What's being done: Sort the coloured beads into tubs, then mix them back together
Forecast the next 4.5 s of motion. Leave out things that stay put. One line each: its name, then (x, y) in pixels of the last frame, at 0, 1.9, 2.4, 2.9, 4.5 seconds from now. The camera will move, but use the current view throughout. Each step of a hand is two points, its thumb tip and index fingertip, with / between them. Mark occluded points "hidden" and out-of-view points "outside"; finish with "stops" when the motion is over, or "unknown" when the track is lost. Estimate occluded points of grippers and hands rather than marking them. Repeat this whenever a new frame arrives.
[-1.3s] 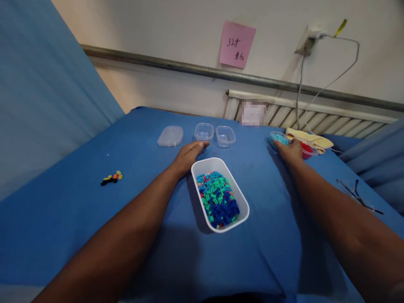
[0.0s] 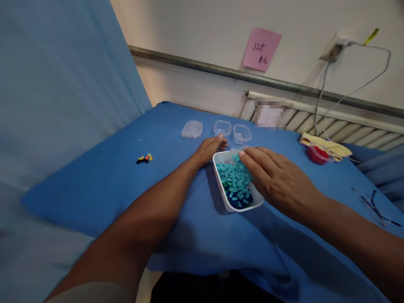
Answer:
small clear plastic tub: (245, 164) (261, 136) stops
larger clear tub for red beads: (319, 155) (319, 155) hidden hidden (310, 161)
heap of coloured beads: (235, 184) (235, 184) (235, 184) (235, 184) (247, 188)
left hand: (224, 134)/(228, 143) (222, 129)/(226, 141) (222, 128)/(225, 141) (224, 128)/(224, 138) (244, 170)/(243, 159)
right hand: (256, 175)/(237, 154) (263, 136)/(273, 135) unknown

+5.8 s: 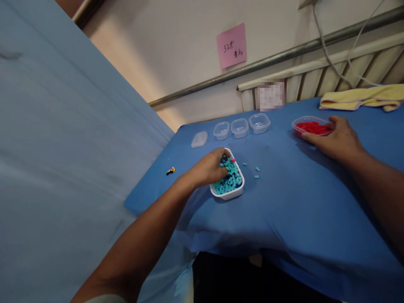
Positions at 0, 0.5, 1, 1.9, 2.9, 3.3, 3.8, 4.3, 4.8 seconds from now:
white rectangular tub: (228, 178) (227, 173) (218, 172) (234, 173) (236, 171) (235, 171) (234, 170) stops
larger clear tub for red beads: (312, 129) (282, 140) (252, 154) (218, 155) (205, 168) (218, 163) (234, 152) (244, 153) (306, 128)
heap of coloured beads: (229, 178) (220, 175) stops
left hand: (224, 173)/(231, 159) (215, 155)/(210, 147) (203, 159)/(203, 157) (211, 157)/(218, 150) (211, 154)/(219, 149) stops
right hand: (300, 137)/(330, 118) (279, 154)/(287, 122) (259, 163)/(252, 136) (232, 164)/(219, 137) (231, 168)/(205, 151) (234, 167)/(219, 139) (250, 158)/(233, 146) (259, 160)/(243, 138) (300, 133)/(327, 115)

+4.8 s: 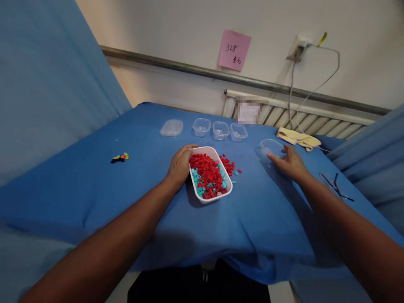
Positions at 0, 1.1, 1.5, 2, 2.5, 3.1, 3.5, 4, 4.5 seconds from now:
white rectangular tub: (210, 175) (209, 176) (231, 151) (256, 147) (256, 147) (256, 147) (253, 146) (257, 145) (262, 142)
larger clear tub for red beads: (272, 150) (289, 141) stops
heap of coloured beads: (208, 176) (208, 176) (233, 153) (257, 147) (255, 149) (252, 151) (247, 154) (248, 161) (234, 172)
left hand: (191, 149)/(199, 149) (192, 154)/(199, 153) (199, 136)/(207, 133) (218, 142)/(222, 144) (230, 171)/(232, 170) (240, 166)/(246, 164) (236, 165)/(241, 164) (240, 158)/(250, 152) (253, 155)/(263, 149)
right hand: (268, 153)/(283, 145) (263, 139)/(261, 142) (256, 153)/(236, 153) (273, 143)/(261, 147) unknown

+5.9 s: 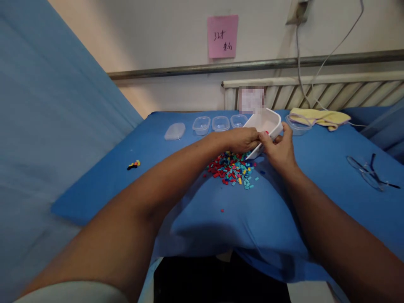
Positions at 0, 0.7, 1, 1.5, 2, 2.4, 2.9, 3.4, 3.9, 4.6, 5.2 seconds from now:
white rectangular tub: (263, 129) (261, 129) (261, 129) (260, 129) (256, 133) (257, 129) (259, 129) (257, 128) (258, 129) (274, 116) (256, 135)
right hand: (259, 137)/(277, 121) (255, 139)/(275, 121) (256, 139)/(276, 121) (255, 140)/(275, 121) (254, 140)/(275, 121) (253, 141)/(277, 117) (254, 145)/(281, 112) (250, 153)/(278, 113) (249, 156)/(280, 113) (276, 130)/(302, 104) (269, 133)/(267, 116)

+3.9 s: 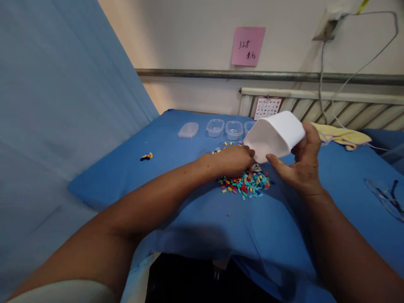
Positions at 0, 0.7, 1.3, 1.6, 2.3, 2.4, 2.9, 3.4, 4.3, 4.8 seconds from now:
white rectangular tub: (274, 136) (291, 126) (270, 143) (225, 120) (158, 132) (161, 133) (160, 128) stops
small clear plastic tub: (234, 130) (234, 130) (234, 130) (234, 130) (234, 130) (234, 130) (234, 130) (234, 130) (234, 130) (237, 121)
heap of coloured beads: (245, 181) (245, 181) (245, 181) (245, 181) (245, 181) (245, 181) (245, 181) (243, 167) (237, 169) (237, 169)
left hand: (243, 166)/(247, 167) (240, 186)/(246, 171) (241, 151)/(236, 153) (205, 135)/(201, 137) (148, 137)/(146, 138) (145, 137)/(145, 139) (229, 158)/(225, 147) (244, 226)/(254, 192) (247, 136)/(243, 144) (244, 136)/(250, 126)
right hand: (263, 162)/(301, 123) (294, 140)/(325, 117) (288, 141)/(285, 125) (293, 139)/(288, 134) (280, 147)/(276, 152) (280, 147)/(275, 152) (272, 148)/(264, 153) (271, 146)/(263, 153) (269, 146)/(261, 152) (267, 144)/(260, 150)

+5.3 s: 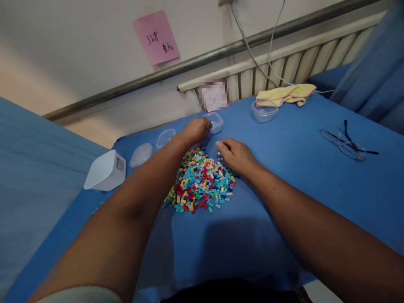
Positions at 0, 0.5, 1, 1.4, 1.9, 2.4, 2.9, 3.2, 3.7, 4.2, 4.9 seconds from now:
small clear plastic tub: (215, 123) (242, 112) (242, 116) stops
small clear plastic tub: (198, 127) (211, 124) (224, 123) stops
small clear plastic tub: (165, 138) (165, 138) (171, 136) (175, 135) (207, 124) (204, 129) stops
heap of coloured beads: (201, 182) (201, 182) (201, 182) (201, 182) (201, 182) (205, 188) (202, 186) (198, 185) (187, 188) (189, 197) (194, 189)
left hand: (207, 131)/(212, 128) (230, 121)/(240, 110) (194, 133)/(189, 125) (174, 142)/(179, 135) (207, 127)/(209, 121) (207, 176)/(208, 169) (188, 209)/(188, 172) (190, 197)/(196, 166) (180, 183)/(176, 152) (171, 171)/(177, 155) (170, 207)/(178, 178)
right hand: (217, 143)/(216, 148) (215, 144)/(216, 150) (217, 145)/(217, 149) (217, 145)/(218, 149) (217, 144)/(217, 149) (212, 159)/(210, 157) (218, 203)/(206, 167) (203, 196)/(190, 164) (178, 183)/(181, 159) (175, 181)/(175, 159) (231, 210)/(230, 179)

